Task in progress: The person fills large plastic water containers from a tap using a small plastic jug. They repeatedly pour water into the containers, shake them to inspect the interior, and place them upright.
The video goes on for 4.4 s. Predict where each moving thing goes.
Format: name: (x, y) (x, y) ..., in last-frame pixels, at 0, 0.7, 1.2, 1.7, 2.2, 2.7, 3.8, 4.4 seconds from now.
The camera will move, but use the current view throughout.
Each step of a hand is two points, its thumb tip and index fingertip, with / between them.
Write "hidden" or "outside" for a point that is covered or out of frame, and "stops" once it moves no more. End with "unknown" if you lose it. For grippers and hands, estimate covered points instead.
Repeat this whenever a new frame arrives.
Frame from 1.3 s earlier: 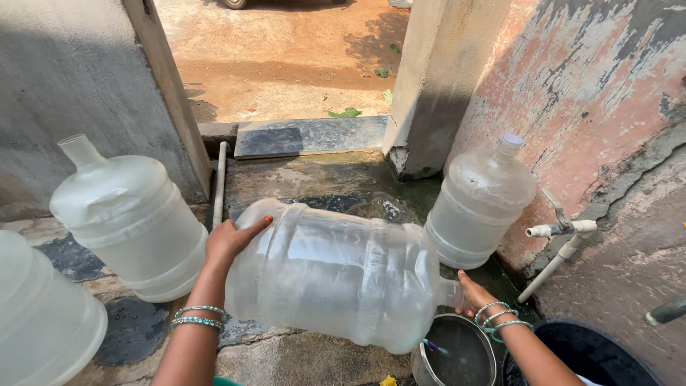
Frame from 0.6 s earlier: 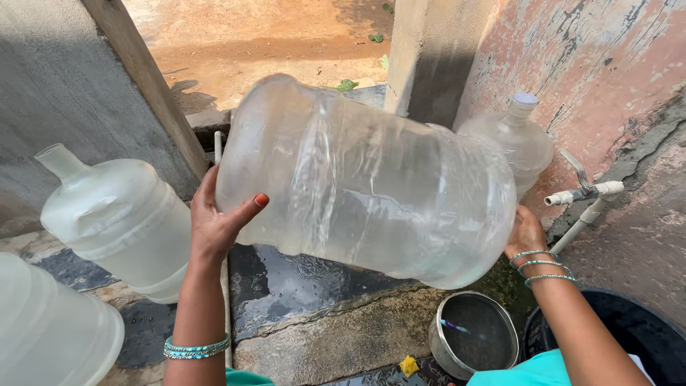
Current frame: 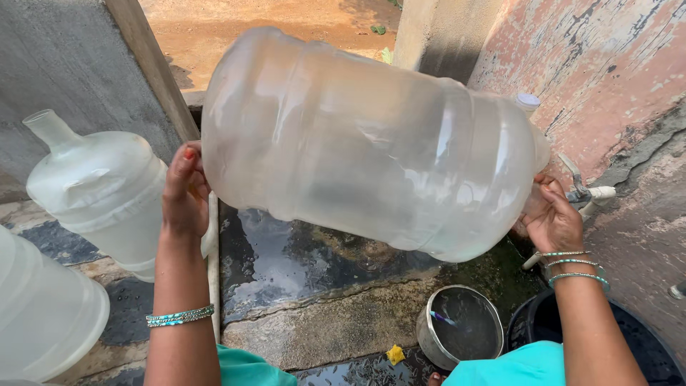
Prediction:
large clear plastic water container: (370, 147) (343, 238) (382, 167) (371, 197) (369, 194) (391, 134) (366, 142) (364, 221)
left hand: (191, 155)/(211, 152) (266, 196)/(235, 203) (265, 181)/(239, 150) (262, 190)/(248, 185) (268, 179)/(235, 165) (204, 188)/(205, 133) (224, 184)/(193, 132) (266, 202)/(249, 198)
right hand: (548, 187)/(535, 181) (481, 220)/(473, 242) (529, 184)/(507, 178) (525, 182)/(507, 191) (510, 198)/(485, 209) (562, 183)/(544, 167) (529, 187)/(511, 174) (509, 195)/(493, 207)

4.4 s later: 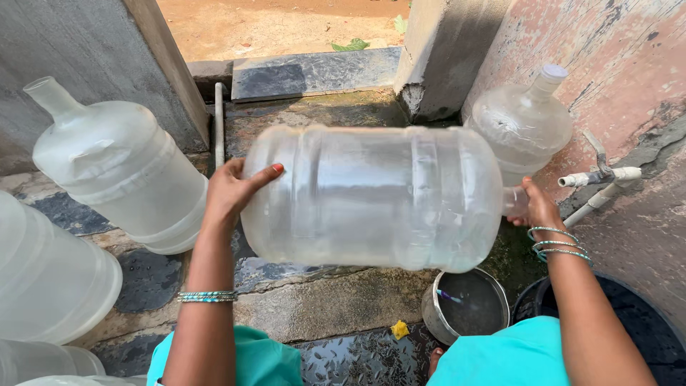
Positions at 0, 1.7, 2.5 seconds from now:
large clear plastic water container: (372, 198) (369, 91) (414, 49)
left hand: (273, 177)/(256, 172) (220, 96)/(199, 61) unknown
right hand: (524, 174)/(507, 186) (493, 192)/(512, 158) (436, 169)/(443, 155)

